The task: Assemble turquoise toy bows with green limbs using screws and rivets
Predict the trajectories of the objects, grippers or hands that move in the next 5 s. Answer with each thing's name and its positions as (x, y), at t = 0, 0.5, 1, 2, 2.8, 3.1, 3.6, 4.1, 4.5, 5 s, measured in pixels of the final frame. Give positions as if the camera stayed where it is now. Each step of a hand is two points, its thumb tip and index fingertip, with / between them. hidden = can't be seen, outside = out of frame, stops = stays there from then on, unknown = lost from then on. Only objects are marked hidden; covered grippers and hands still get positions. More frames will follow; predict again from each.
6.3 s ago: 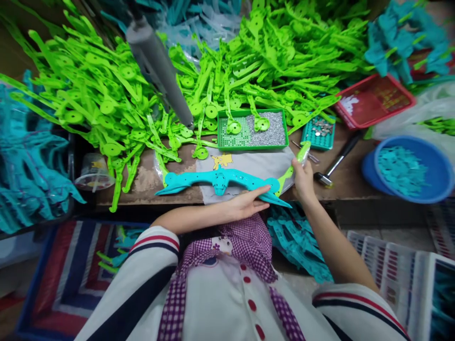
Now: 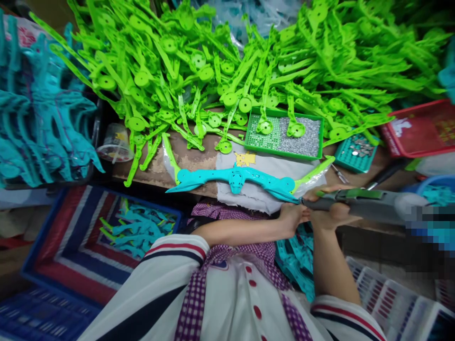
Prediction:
gray electric screwdriver: (375, 163) (371, 104) (325, 94) (354, 156) (316, 168) (323, 122) (152, 9) stops
left hand: (312, 208)/(307, 208) (308, 218)/(310, 219) (221, 182)/(225, 171) (220, 178)/(225, 166) (222, 179)/(227, 168) (221, 179)/(227, 168) (179, 165)/(167, 156) (153, 175)/(156, 173) (155, 168)/(166, 167) (159, 164)/(183, 163)

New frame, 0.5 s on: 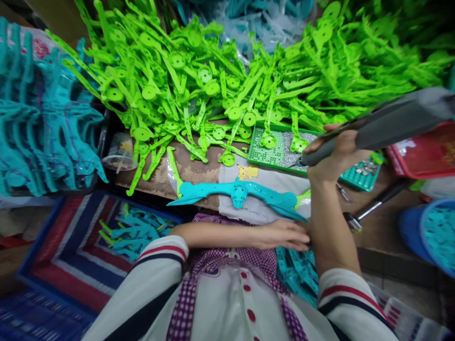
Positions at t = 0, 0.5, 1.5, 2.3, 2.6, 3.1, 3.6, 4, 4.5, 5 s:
turquoise toy bow with green limbs: (239, 191) (239, 190) (240, 187) (241, 186) (241, 185) (241, 186) (236, 196) (240, 191) (239, 198) (232, 209)
gray electric screwdriver: (380, 128) (332, 111) (362, 185) (322, 192) (330, 146) (162, 28) stops
left hand: (311, 236)/(313, 237) (223, 192)/(227, 181) (223, 188)/(228, 176) (224, 189)/(230, 178) (224, 190)/(229, 178) (181, 174)/(170, 163) (156, 186)/(159, 183) (158, 179)/(169, 177) (162, 178)/(186, 174) (168, 248)/(176, 237)
right hand: (352, 119)/(335, 128) (314, 108)/(304, 117) (355, 199)/(314, 177) (296, 199)/(289, 186) (307, 145)/(301, 150) (213, 200)/(214, 200) (182, 200)/(185, 198) (192, 196)/(195, 196) (197, 209)/(199, 203) (203, 222)/(198, 211)

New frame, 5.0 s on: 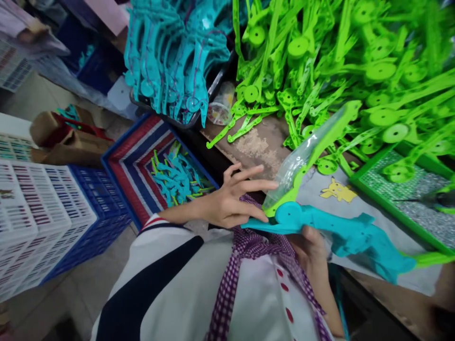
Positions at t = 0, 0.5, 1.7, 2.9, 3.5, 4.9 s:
turquoise toy bow with green limbs: (353, 232) (352, 230) (343, 215) (321, 211) (315, 209) (364, 220)
left hand: (259, 224)/(264, 217) (259, 241)/(265, 212) (247, 174)/(256, 165) (247, 148)/(249, 151) (248, 142)/(249, 147) (259, 145)/(246, 141)
right hand: (302, 221)/(286, 203) (302, 219)/(279, 197) (284, 191)/(278, 188) (356, 243)/(347, 240) (437, 278)/(441, 277) outside

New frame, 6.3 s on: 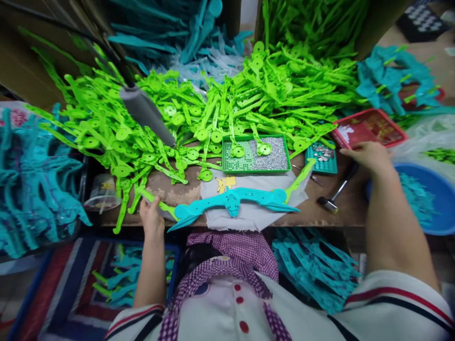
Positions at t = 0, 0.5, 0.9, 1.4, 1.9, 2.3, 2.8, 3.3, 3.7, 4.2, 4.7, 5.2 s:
left hand: (159, 197)/(152, 197) (161, 196)/(153, 196) (161, 197)/(153, 196) (161, 197)/(154, 195) (162, 197)/(154, 195) (161, 197)/(153, 195) (162, 204)/(145, 201) (216, 208)/(215, 194) (216, 206)/(215, 196) (220, 207)/(220, 196) (205, 209)/(211, 203) (213, 215)/(223, 199)
right hand: (339, 152)/(349, 153) (349, 147)/(351, 147) (357, 152)/(357, 150) (343, 178)/(335, 177) (317, 201)/(311, 198) (307, 229)/(306, 216) (308, 230)/(308, 229) (260, 184)/(265, 190) (262, 195)/(265, 199) (278, 201)/(283, 199) (304, 193)/(314, 188) (342, 200)/(339, 200)

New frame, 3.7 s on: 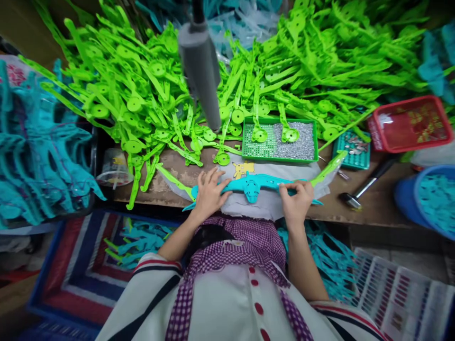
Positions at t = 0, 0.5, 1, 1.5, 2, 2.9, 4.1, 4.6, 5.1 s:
turquoise toy bow with green limbs: (251, 186) (253, 186) (247, 190) (245, 193) (238, 194) (241, 203) (250, 202) (275, 198) (272, 199)
small black-handled hammer: (371, 181) (371, 181) (371, 181) (375, 179) (345, 198) (326, 211) hidden (278, 216) (244, 205)
left hand: (231, 191)/(231, 181) (235, 193)/(235, 182) (221, 194)/(227, 188) (228, 200)/(240, 184) (223, 203)/(232, 186) (224, 210)/(243, 201) (234, 208)/(253, 198) (225, 211)/(224, 197) (187, 214)/(191, 222)
right hand: (283, 184)/(284, 189) (302, 192)/(306, 191) (333, 186)/(343, 181) (366, 196)/(364, 196) (336, 204)/(332, 201) (322, 218)/(316, 222) unknown

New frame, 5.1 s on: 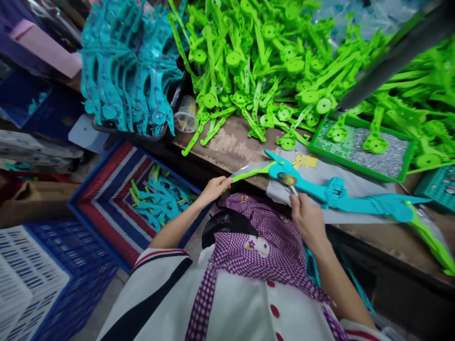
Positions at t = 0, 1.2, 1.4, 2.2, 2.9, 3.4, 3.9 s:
turquoise toy bow with green limbs: (336, 196) (337, 198) (333, 193) (357, 177) (353, 180) (307, 159) (293, 147)
small black-handled hammer: (294, 192) (297, 126) (347, 164) (419, 237) (424, 241) stops
left hand: (232, 178)/(229, 188) (233, 177)/(227, 172) (251, 180)/(251, 165) (262, 159)/(250, 157) (284, 204)/(289, 188) (308, 170)/(312, 164) (295, 138)/(298, 142)
right hand: (293, 197)/(292, 203) (295, 146)/(281, 155) (350, 173)/(335, 168) (408, 227)/(405, 219) (353, 183)/(358, 172) (359, 181)/(368, 144) (349, 183)/(350, 174)

